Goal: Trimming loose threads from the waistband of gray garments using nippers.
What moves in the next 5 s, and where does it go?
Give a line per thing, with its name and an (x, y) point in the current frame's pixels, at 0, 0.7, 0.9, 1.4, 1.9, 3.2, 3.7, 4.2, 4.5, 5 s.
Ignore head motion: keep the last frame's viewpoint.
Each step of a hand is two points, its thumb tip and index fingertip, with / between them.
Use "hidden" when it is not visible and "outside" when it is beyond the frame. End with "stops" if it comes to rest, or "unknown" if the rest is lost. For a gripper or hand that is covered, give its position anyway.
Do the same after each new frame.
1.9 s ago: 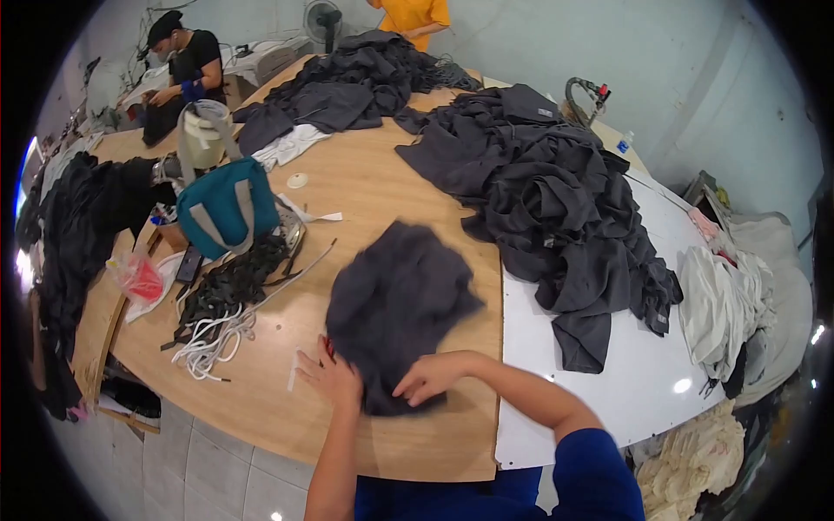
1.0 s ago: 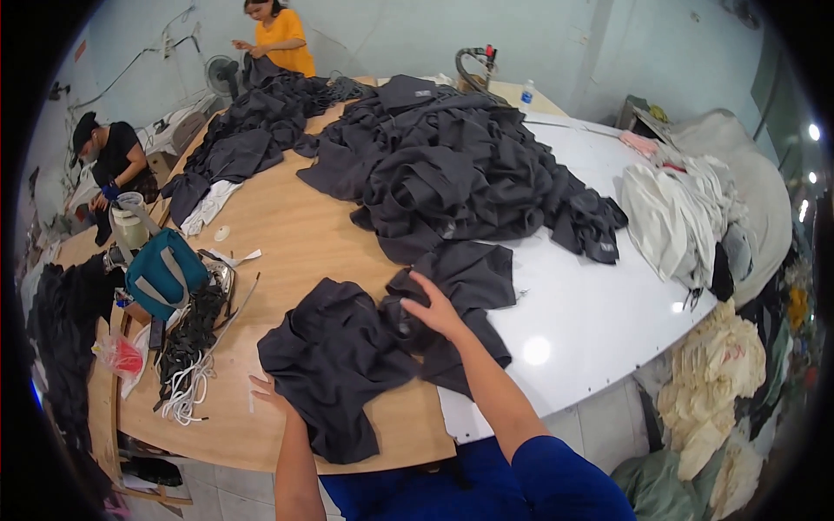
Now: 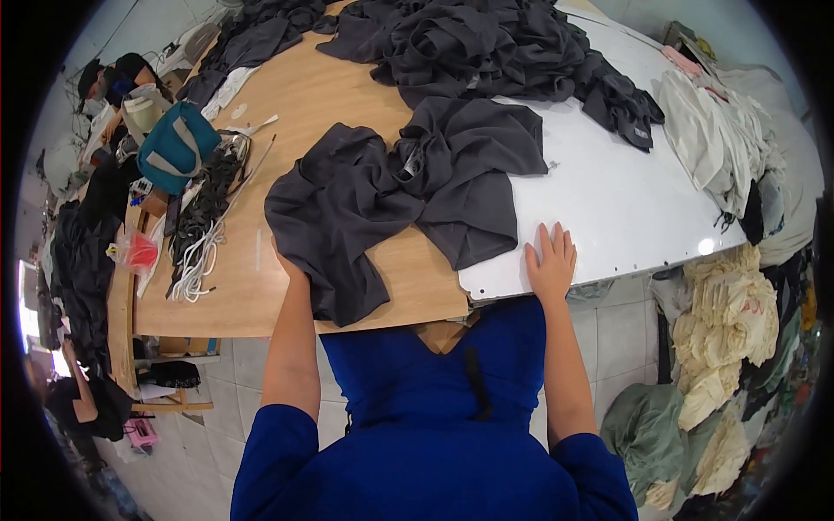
dark gray shorts: (339, 215) (345, 189) (354, 178) (360, 152) (358, 164) (346, 214) (421, 211) (425, 274) (420, 267) (421, 276)
red thread nippers: hidden (385, 166) (391, 161) (391, 154) (392, 143) (496, 266) (517, 260) (536, 255) (548, 260) (527, 272)
bunch of dark gray garments: (502, 59) (502, 59) (502, 59) (493, 58) (474, 72) (464, 93) stops
left hand: (280, 226)/(271, 224) (382, 176)/(377, 165) (392, 170)/(389, 160) (393, 160)/(392, 151) (393, 153)/(390, 145) (318, 205)/(299, 195) (304, 170)/(334, 137) (329, 240)/(324, 223) (456, 264)/(445, 250) (443, 307)/(453, 291)
right hand: (530, 249)/(544, 227) (552, 191)/(564, 175) (597, 141)/(607, 141) (531, 78)/(564, 79) (485, 133)/(517, 123) (485, 264)/(485, 261) (487, 256)/(500, 229) (519, 250)/(520, 258) (539, 248)/(528, 247) (514, 270)/(517, 251)

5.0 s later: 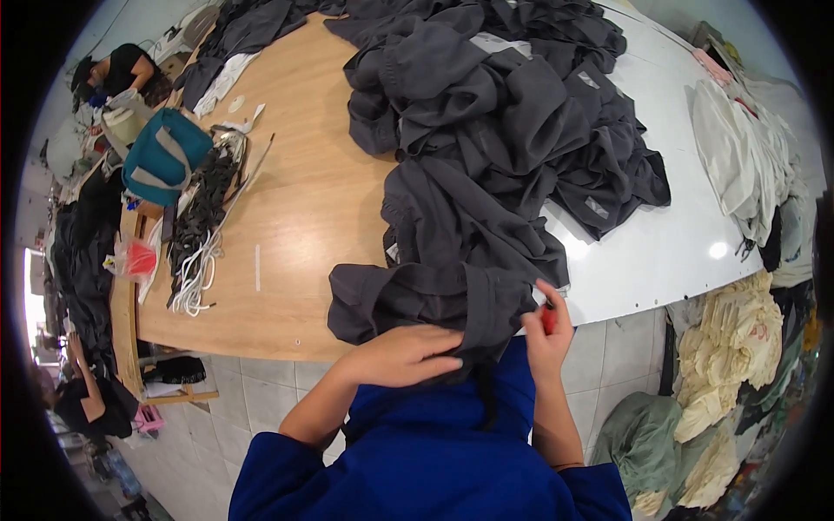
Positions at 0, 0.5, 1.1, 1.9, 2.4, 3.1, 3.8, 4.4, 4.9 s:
dark gray shorts: (433, 310) (439, 318) (452, 205) (443, 228) (441, 236) (437, 236) (445, 243) (445, 256) (447, 254)
red thread nippers: (547, 317) (537, 305) (583, 297) (586, 289) (575, 493) (573, 476) (607, 362) (542, 296) (503, 311)
left hand: (455, 358)/(467, 337) (361, 292)/(347, 276) (331, 220)/(332, 209) (341, 220)/(358, 210) (347, 253)/(330, 234) (361, 268)/(356, 262) (379, 302)/(401, 284) (397, 268)/(450, 261) (390, 263)/(453, 258)
right hand: (534, 313)/(539, 291) (510, 304)/(522, 293) (565, 288)/(560, 276) (593, 267)/(579, 272) outside outside (606, 368)/(554, 400) (518, 285)/(516, 260) (479, 311)/(492, 287)

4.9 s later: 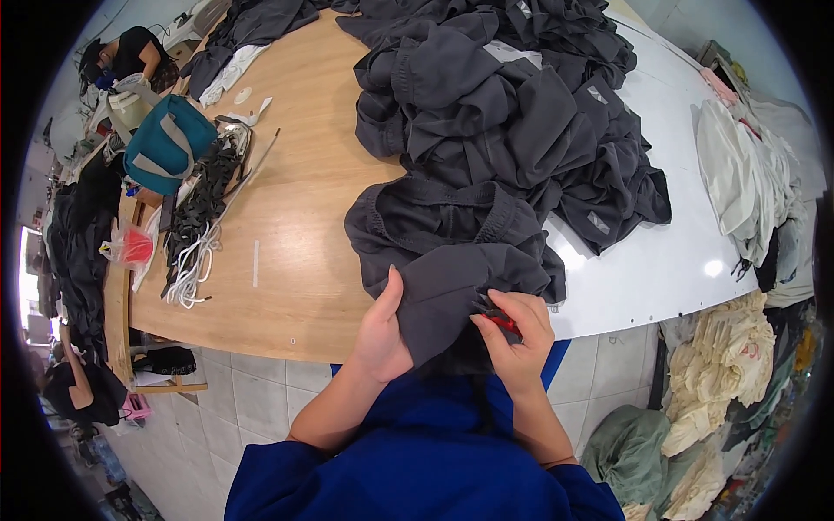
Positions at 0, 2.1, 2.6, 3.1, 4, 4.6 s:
dark gray shorts: (450, 260) (435, 272) (434, 272) (437, 268) (444, 260) (447, 259)
red thread nippers: (503, 320) (485, 290) (486, 293) (498, 291) (503, 347) (498, 350)
right hand: (479, 318)/(494, 295) (474, 285)/(484, 276) (476, 287)/(486, 278) (477, 286)/(486, 277) (490, 356)/(501, 326) (474, 350)/(493, 327)

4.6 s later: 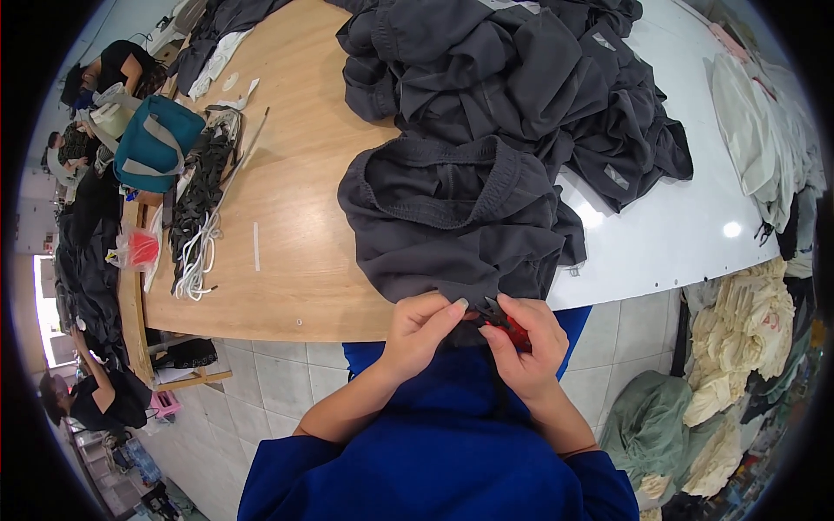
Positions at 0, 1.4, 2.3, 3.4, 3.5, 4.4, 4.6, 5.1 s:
red thread nippers: (509, 324) (515, 327) (513, 330) (523, 305) (525, 301) (534, 295) (543, 297) (503, 323)
left hand: (458, 305)/(474, 313) (455, 308)/(465, 316) (459, 317)/(460, 321) (463, 322)/(461, 287) (462, 315)/(456, 300) (457, 302)/(467, 304) (462, 300)/(469, 298) (451, 289)/(448, 270)
right hand: (483, 324)/(502, 298) (488, 321)/(504, 296) (489, 319)/(501, 298) (498, 299)/(499, 314) (496, 303)/(497, 317) (506, 288)/(497, 295) (525, 275)/(510, 279) (494, 333)/(494, 308)

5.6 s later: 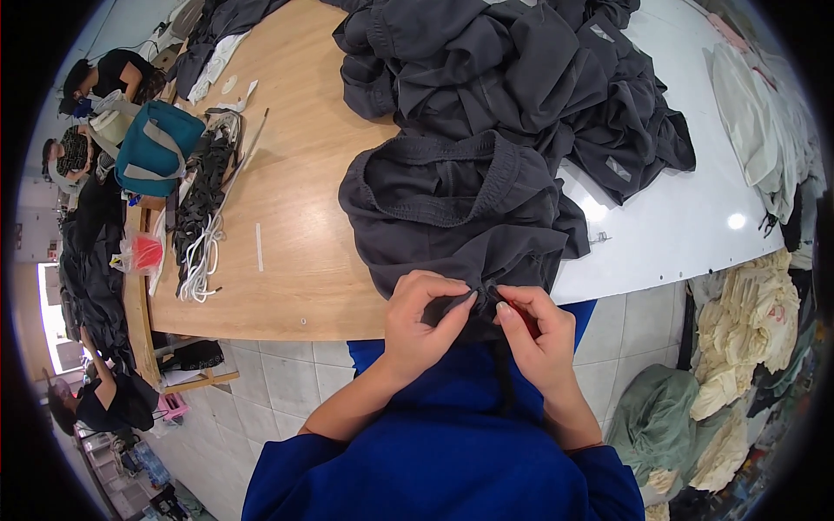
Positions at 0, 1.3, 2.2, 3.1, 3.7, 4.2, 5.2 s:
dark gray shorts: (453, 224) (454, 224) (452, 225) (449, 225) (450, 227) (451, 229) (423, 226)
red thread nippers: (520, 317) (526, 294) (509, 343) (562, 300) (501, 317) (536, 305) (518, 301)
left hand: (464, 300)/(456, 290) (463, 309)/(456, 301) (447, 294)/(446, 266) (450, 291)/(451, 264) (448, 285)/(446, 261) (397, 267)/(394, 238) (462, 310)/(460, 262)
right hand: (500, 309)/(503, 293) (510, 305)/(515, 285) (474, 339)/(476, 311) (528, 293)/(526, 289) (476, 321)/(490, 295) (508, 303)/(525, 278) (493, 306)/(509, 301)

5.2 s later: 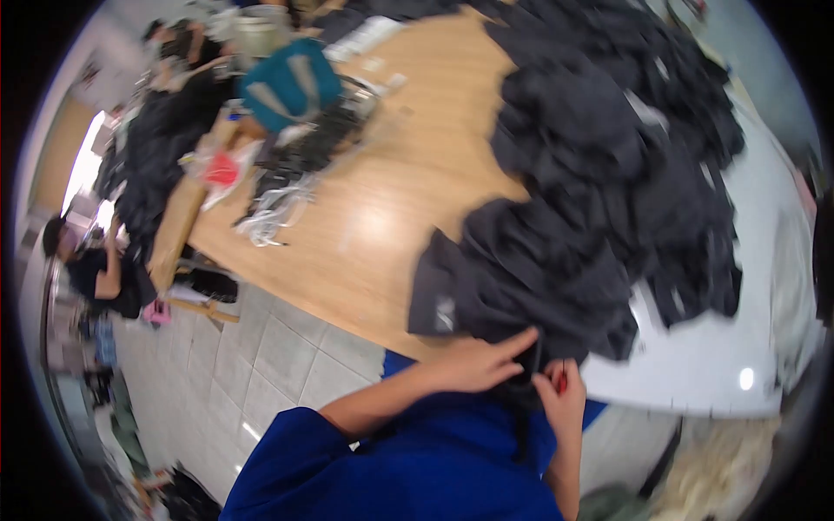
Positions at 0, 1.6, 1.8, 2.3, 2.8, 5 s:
red thread nippers: (560, 382) (600, 370) (594, 367) (595, 359) (557, 353) (573, 355)
left hand: (516, 371)/(532, 330) (554, 385)/(547, 387) (555, 327)/(561, 348) (571, 348)/(561, 356) (560, 323)/(553, 356) unknown
right hand: (539, 377)/(553, 379) (598, 349)/(603, 340) (590, 355)/(593, 347) (582, 350)/(589, 332) (576, 351)/(582, 341) (562, 336)/(567, 330)

